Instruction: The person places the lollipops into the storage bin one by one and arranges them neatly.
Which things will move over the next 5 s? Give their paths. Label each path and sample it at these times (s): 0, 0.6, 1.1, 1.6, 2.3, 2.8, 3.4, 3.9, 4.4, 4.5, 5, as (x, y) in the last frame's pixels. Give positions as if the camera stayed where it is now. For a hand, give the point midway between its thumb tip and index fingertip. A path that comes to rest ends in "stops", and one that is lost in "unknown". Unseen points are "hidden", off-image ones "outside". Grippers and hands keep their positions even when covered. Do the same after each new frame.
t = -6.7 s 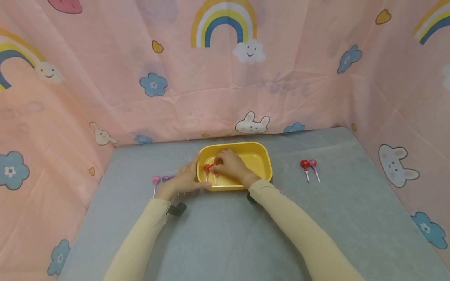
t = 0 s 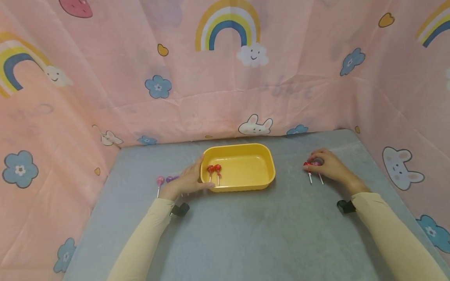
red lollipop: (309, 170) (308, 170) (304, 165) (296, 161) (287, 159) (278, 157) (270, 157) (265, 157) (258, 158) (256, 158) (250, 159)
right hand: (311, 165) (312, 166) (308, 160) (299, 155) (290, 153) (282, 150) (273, 152) (268, 152) (261, 152) (259, 152) (253, 153)

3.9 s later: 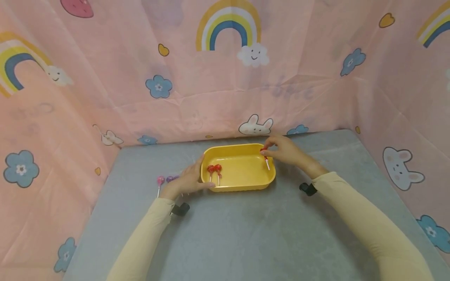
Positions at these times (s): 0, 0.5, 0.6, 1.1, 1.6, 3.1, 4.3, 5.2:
red lollipop: (266, 157) (258, 158) (256, 157) (250, 159) (245, 159) (232, 165) (226, 171) (226, 171)
right hand: (268, 152) (261, 152) (259, 152) (253, 153) (249, 155) (235, 161) (230, 165) (229, 165)

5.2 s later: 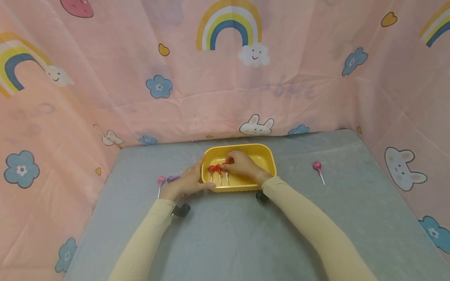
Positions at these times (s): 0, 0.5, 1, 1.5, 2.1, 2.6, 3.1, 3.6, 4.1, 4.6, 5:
right hand: (230, 165) (231, 166) (230, 166) (230, 166) (230, 166) (230, 166) (231, 166) (239, 162) (257, 154) (279, 149) (293, 147)

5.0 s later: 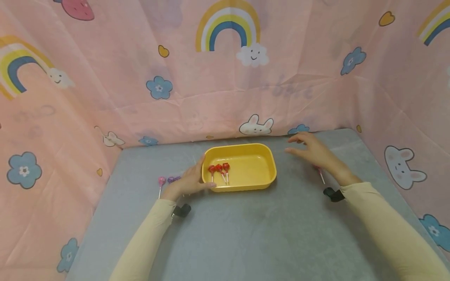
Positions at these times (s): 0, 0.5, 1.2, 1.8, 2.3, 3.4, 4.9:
pink lollipop: (321, 175) (321, 175) (321, 175) (319, 170) (319, 169) (297, 159) (262, 152)
right hand: (292, 146) (307, 150) (320, 157) (320, 164) (320, 164) (300, 153) (265, 149)

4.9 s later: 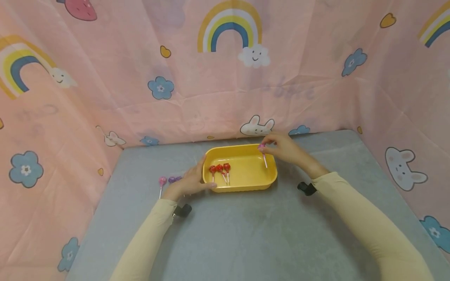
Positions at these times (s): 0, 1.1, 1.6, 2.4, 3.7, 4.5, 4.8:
pink lollipop: (263, 152) (243, 153) (236, 158) (232, 163) (233, 167) stops
right hand: (266, 150) (247, 149) (240, 153) (236, 159) (237, 162) stops

